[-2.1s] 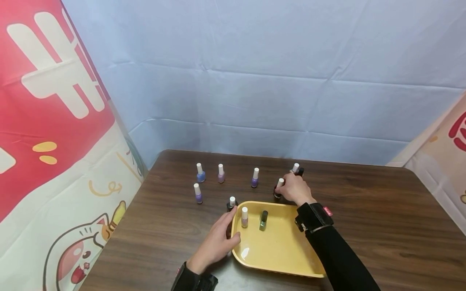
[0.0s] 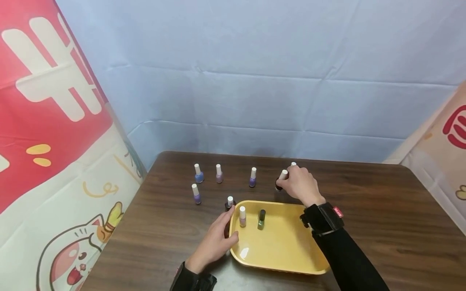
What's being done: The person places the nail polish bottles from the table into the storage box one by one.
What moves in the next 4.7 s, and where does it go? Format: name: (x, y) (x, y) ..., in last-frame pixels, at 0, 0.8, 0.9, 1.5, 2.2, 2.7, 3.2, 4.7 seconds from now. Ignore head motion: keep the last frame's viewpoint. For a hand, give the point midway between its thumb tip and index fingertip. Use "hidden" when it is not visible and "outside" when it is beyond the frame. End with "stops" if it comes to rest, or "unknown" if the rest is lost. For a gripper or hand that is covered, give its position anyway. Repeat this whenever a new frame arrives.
dark brown nail polish bottle with white cap: (281, 179) (283, 184) (284, 186) (284, 204) (279, 214) (279, 216) stops
right hand: (291, 183) (293, 187) (293, 188) (294, 205) (290, 217) (287, 220) (289, 219) (293, 210)

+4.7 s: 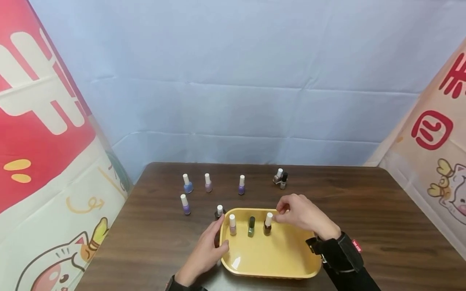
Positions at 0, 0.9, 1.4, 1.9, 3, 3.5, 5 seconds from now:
right hand: (282, 215) (297, 186) (295, 181) (291, 179) stops

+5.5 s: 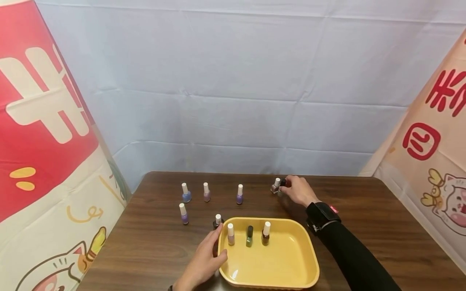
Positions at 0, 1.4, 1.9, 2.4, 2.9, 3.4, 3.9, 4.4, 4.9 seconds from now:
gray nail polish bottle with black cap: (281, 188) (285, 202) (286, 218) (283, 230) (283, 235) stops
right hand: (288, 187) (290, 204) (291, 220) (287, 230) (286, 233) stops

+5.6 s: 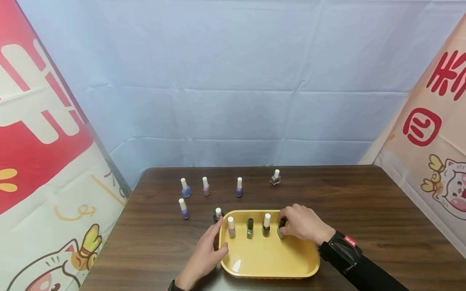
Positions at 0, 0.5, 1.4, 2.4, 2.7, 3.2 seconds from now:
right hand: (286, 227) (284, 224) (284, 207) (286, 182) (286, 178) (281, 179)

